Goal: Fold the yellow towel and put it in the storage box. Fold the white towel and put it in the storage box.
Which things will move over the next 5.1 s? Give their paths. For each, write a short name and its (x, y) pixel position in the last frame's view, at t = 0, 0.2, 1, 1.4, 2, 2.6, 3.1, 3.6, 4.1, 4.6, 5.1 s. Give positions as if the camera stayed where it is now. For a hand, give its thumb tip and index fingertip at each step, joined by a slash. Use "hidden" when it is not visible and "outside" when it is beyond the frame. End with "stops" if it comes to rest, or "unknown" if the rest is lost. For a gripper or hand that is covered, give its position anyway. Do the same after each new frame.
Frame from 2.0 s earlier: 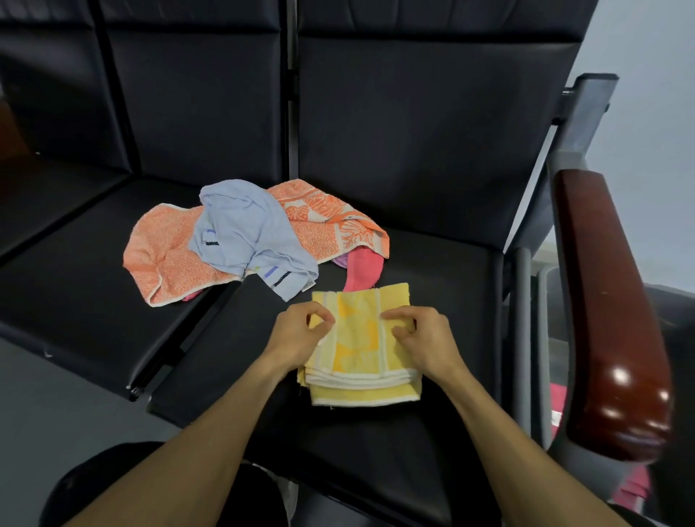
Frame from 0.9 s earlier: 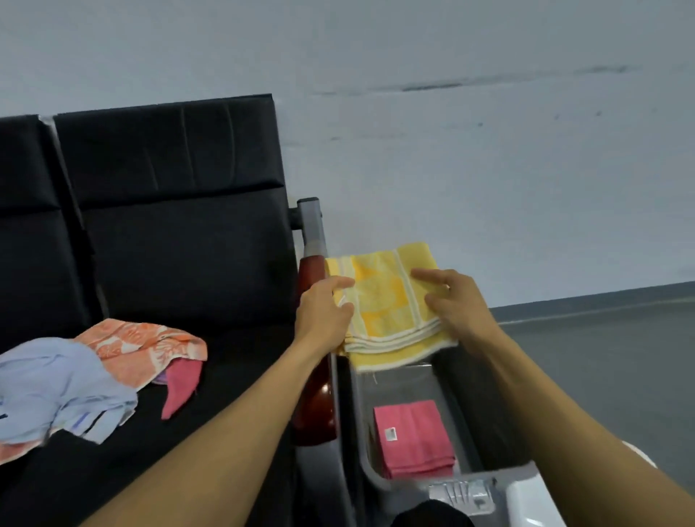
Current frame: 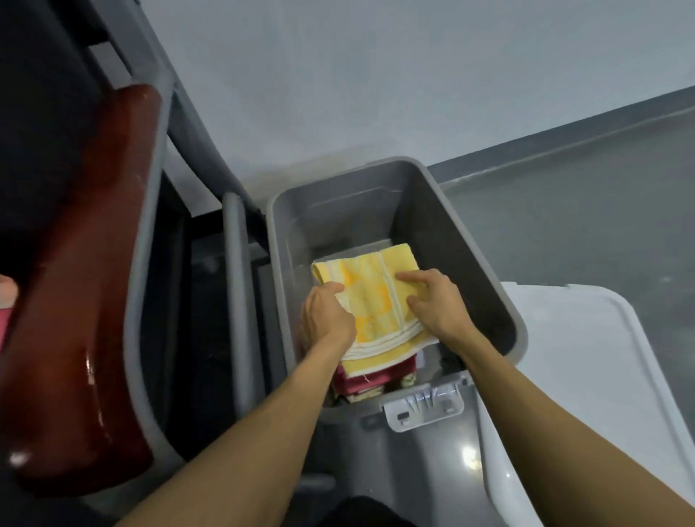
yellow towel with white stripes: (375, 308) (374, 317) (375, 330) (100, 408) stops
bluish-white striped towel: outside outside outside outside outside outside outside outside outside outside (52, 377)
left hand: (330, 308)/(337, 279) (334, 324)/(339, 293) (346, 311)/(339, 287) (299, 172)/(298, 134) outside outside outside outside outside outside outside
right hand: (415, 297)/(400, 274) (404, 312)/(394, 291) (388, 295)/(397, 279) (337, 147)/(355, 112) outside outside outside outside outside outside outside

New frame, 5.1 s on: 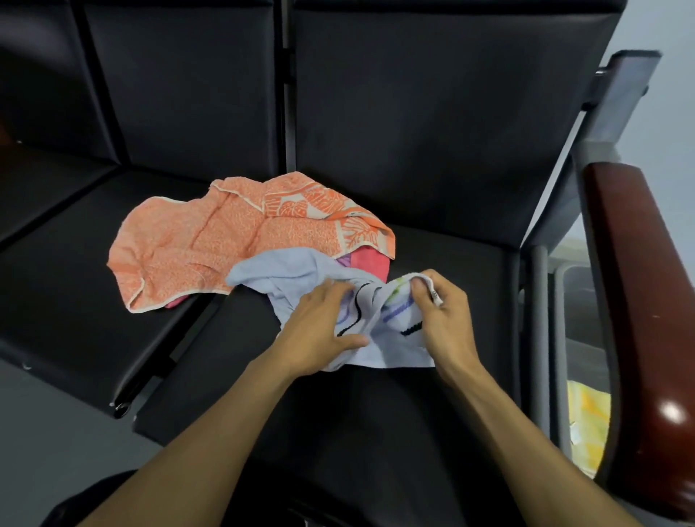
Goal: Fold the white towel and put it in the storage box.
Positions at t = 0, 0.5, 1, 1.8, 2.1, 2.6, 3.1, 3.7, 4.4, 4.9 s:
bluish-white striped towel: (347, 308) (338, 297) (367, 321) (364, 330) (367, 322) (352, 322) (354, 327) (364, 336) (365, 333) (365, 319)
left hand: (369, 337)/(357, 292) (383, 337)/(368, 333) (366, 310)/(361, 308) (360, 294)/(360, 274) (324, 271)/(335, 259) (292, 254)/(300, 267) (294, 282)/(304, 277) (367, 293)/(359, 278) (367, 299)/(362, 303) (312, 294)/(321, 286)
right hand: (412, 281)/(402, 297) (402, 287)/(398, 302) (419, 276)/(404, 288) (390, 305)/(390, 304) (428, 277)/(417, 289) (417, 281)/(414, 296) (439, 269)/(417, 292) (413, 277)/(410, 288) (388, 282)/(386, 300) (403, 282)/(409, 299)

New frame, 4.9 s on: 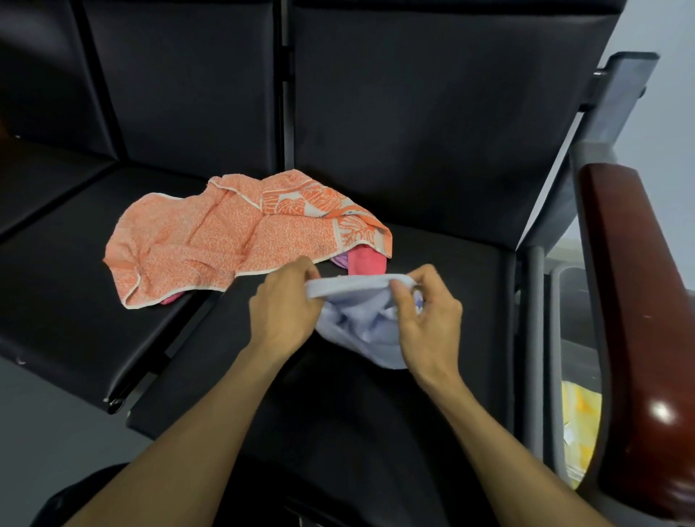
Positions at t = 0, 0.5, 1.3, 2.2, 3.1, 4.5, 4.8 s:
bluish-white striped towel: (362, 317) (359, 308) (357, 328) (348, 338) (350, 339) (307, 323) (309, 320)
left hand: (307, 292)/(316, 283) (296, 270)/(306, 262) (326, 298)/(336, 285) (363, 290)/(366, 279) (362, 292)/(369, 297) (262, 283)/(273, 288) (248, 280)/(258, 289)
right hand: (398, 280)/(403, 297) (411, 273)/(416, 291) (399, 284)/(397, 293) (371, 297)/(382, 273) (366, 302)/(381, 313) (351, 323)/(356, 310) (378, 296)/(381, 312)

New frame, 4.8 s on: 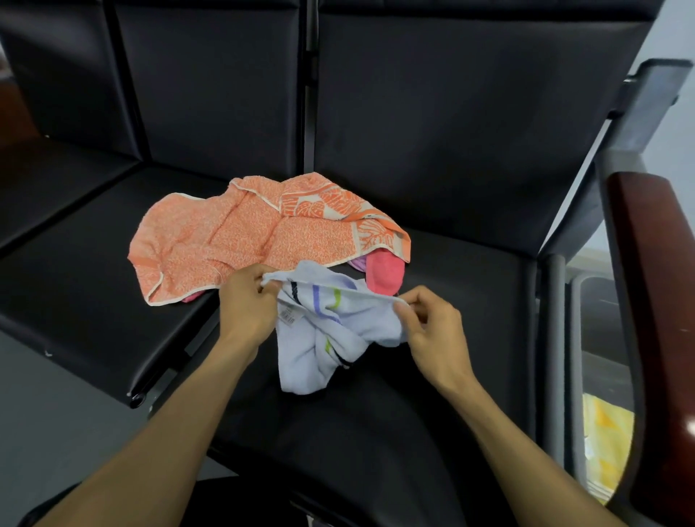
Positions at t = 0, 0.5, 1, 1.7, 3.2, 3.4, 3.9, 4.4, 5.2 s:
bluish-white striped towel: (329, 323) (328, 324) (344, 332) (309, 319) (332, 304) (333, 317) (378, 420) (386, 411) (391, 427)
left hand: (270, 281)/(279, 290) (291, 272)/(306, 260) (324, 305)/(334, 310) (171, 274)/(184, 275) (59, 124)/(80, 135) (46, 155)/(68, 170) (196, 231)/(207, 229) (340, 299)/(337, 313) (388, 312)/(386, 315)
right hand: (399, 300)/(402, 317) (386, 316)/(405, 337) (391, 314)/(401, 333) (464, 320)/(446, 321) (620, 93)/(604, 112) (655, 120)/(632, 143) (580, 222)/(573, 232) (437, 307)/(439, 324) (394, 312)/(394, 317)

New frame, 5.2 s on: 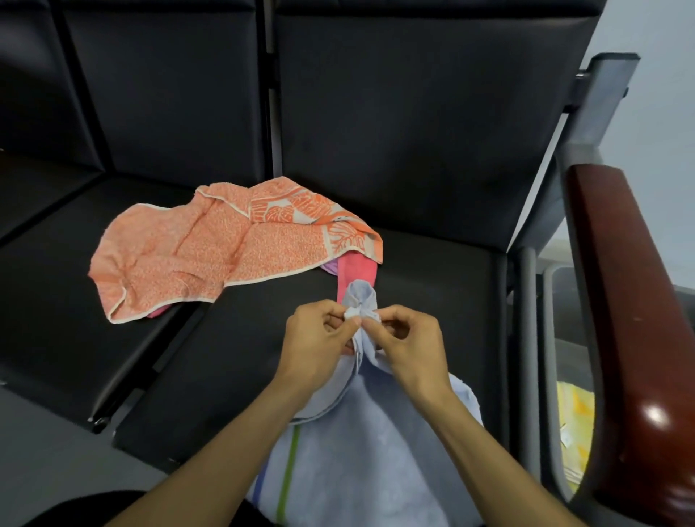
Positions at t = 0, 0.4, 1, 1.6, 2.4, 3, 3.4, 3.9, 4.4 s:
bluish-white striped towel: (364, 435) (362, 437) (360, 438) (349, 439) (334, 419) (327, 376) (306, 345) (305, 401) (348, 444)
left hand: (358, 316)/(356, 320) (368, 324)/(351, 326) (352, 339)/(340, 341) (322, 344)/(317, 341) (280, 306)/(274, 302) (243, 235)/(234, 254) (178, 167)/(180, 188) (130, 184)/(121, 221) (300, 296)/(284, 332)
right hand: (364, 317)/(363, 321) (370, 327)/(346, 327) (363, 332)/(361, 312) (353, 344)/(355, 325) (368, 337)/(383, 328) (419, 211)/(412, 218) (453, 143)/(452, 170) (457, 180)/(445, 209) (412, 293)/(416, 316)

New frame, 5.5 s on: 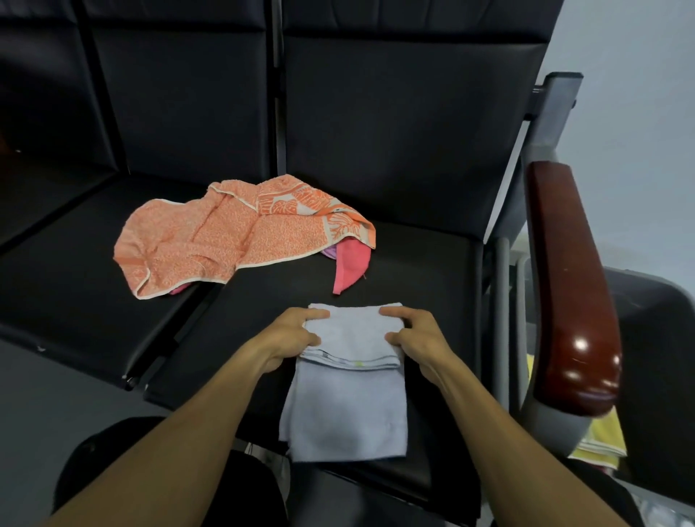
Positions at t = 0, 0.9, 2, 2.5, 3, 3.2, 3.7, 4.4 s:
bluish-white striped towel: (349, 382) (357, 357) (357, 358) (363, 352) (359, 343) (360, 326) (519, 217) outside
left hand: (314, 343)/(328, 315) (320, 350)/(325, 319) (328, 320)/(320, 305) (325, 324)/(336, 303) (331, 336)/(339, 318) (330, 308)/(340, 304) (465, 200)/(486, 174) (662, 370)/(672, 352)
right hand: (389, 340)/(380, 311) (391, 359)/(391, 322) (389, 319)/(401, 307) (402, 325)/(383, 319) (385, 332)/(378, 313) (392, 320)/(381, 294) (592, 200)/(575, 167) outside

